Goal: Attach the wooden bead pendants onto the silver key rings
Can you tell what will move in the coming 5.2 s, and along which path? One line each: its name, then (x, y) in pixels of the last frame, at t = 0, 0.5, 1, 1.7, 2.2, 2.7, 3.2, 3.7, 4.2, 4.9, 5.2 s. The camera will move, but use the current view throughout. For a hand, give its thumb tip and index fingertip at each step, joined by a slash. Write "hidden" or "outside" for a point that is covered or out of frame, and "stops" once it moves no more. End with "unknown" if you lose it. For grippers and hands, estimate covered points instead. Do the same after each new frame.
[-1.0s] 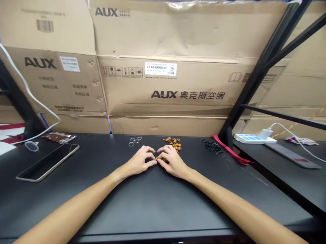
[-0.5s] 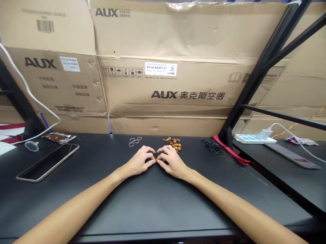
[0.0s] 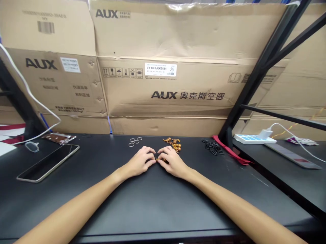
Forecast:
wooden bead pendant: (157, 160) (158, 158) (158, 137) stops
wooden bead pendant: (177, 148) (177, 148) (177, 148) (177, 148) (170, 151) (163, 156) (162, 158) (163, 156) (161, 158) stops
silver key ring: hidden (155, 158) (153, 136) stops
silver key ring: (131, 145) (131, 145) (131, 145) (131, 145) (152, 152) (152, 157) (153, 158) stops
left hand: (155, 160)/(155, 164) (158, 165)/(152, 167) (155, 161)/(153, 153) (152, 155)/(148, 148) (155, 162)/(155, 157) (152, 158)/(154, 161) (152, 158)/(154, 159) (151, 158)/(152, 160) (152, 158)/(151, 161) (154, 159)/(151, 161) (154, 157)/(154, 161)
right hand: (159, 160)/(158, 162) (161, 158)/(167, 165) (160, 162)/(158, 153) (161, 159)/(159, 153) (173, 153)/(167, 149) (168, 157)/(160, 153) (165, 158)/(159, 154) (162, 158)/(163, 154) (164, 158)/(162, 158) (160, 161)/(158, 159) (161, 160)/(160, 160)

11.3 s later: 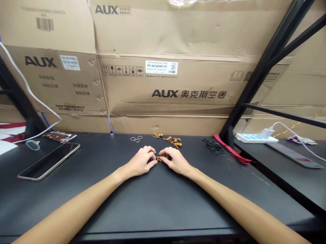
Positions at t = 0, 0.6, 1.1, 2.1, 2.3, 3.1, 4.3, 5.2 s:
wooden bead pendant: (160, 159) (159, 158) (151, 135) stops
wooden bead pendant: (177, 144) (177, 144) (177, 144) (177, 144) (174, 146) (163, 155) (162, 156) (158, 159)
silver key ring: (156, 159) (155, 157) (147, 135) stops
silver key ring: (137, 140) (137, 140) (137, 140) (137, 140) (144, 146) (155, 158) stops
left hand: (156, 161)/(155, 163) (156, 161)/(152, 162) (153, 158)/(153, 151) (146, 150)/(141, 144) (148, 153)/(147, 149) (154, 158)/(153, 161) stops
right hand: (161, 158)/(160, 157) (161, 156)/(164, 157) (159, 161)/(159, 151) (160, 161)/(159, 151) (170, 150)/(169, 145) (168, 157)/(163, 154) (162, 159)/(162, 157) (160, 160)/(158, 159)

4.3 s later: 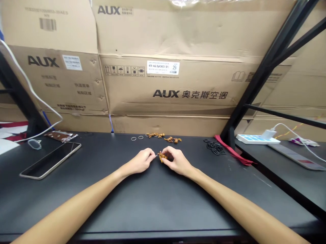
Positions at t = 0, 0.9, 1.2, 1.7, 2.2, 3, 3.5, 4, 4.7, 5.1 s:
wooden bead pendant: (163, 157) (159, 159) (159, 159) (157, 160) (157, 161) (159, 160) (159, 159) stops
left hand: (155, 155)/(154, 160) (156, 157)/(156, 162) (156, 156)/(155, 162) (156, 157)/(155, 162) (157, 158)/(154, 164) stops
right hand: (163, 159)/(162, 157) (161, 161)/(159, 159) (162, 161)/(158, 159) (161, 163)/(155, 160) (160, 162)/(158, 161) (161, 161)/(161, 160) stops

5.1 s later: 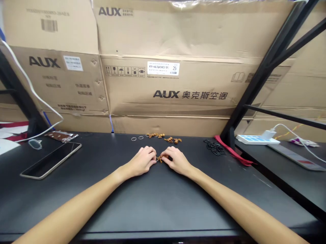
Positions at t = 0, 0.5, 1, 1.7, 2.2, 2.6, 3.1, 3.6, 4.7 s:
wooden bead pendant: (161, 159) (161, 156) (155, 137) stops
wooden bead pendant: (177, 141) (177, 141) (177, 141) (177, 141) (169, 149) (165, 158) stops
silver key ring: (156, 159) (151, 147) (147, 137) stops
silver key ring: (134, 139) (134, 139) (134, 139) (134, 139) (146, 146) (156, 157) stops
left hand: (156, 160)/(155, 163) (160, 164)/(157, 162) (154, 158)/(154, 152) (152, 156)/(152, 150) (149, 155)/(149, 149) (154, 160)/(158, 158) (154, 158)/(156, 161) stops
right hand: (162, 158)/(161, 158) (161, 160)/(162, 161) (161, 160)/(160, 151) (167, 152)/(168, 146) (167, 154)/(167, 153) (169, 160)/(166, 158) (168, 160)/(162, 159) (164, 160)/(163, 161) (163, 159)/(164, 161)

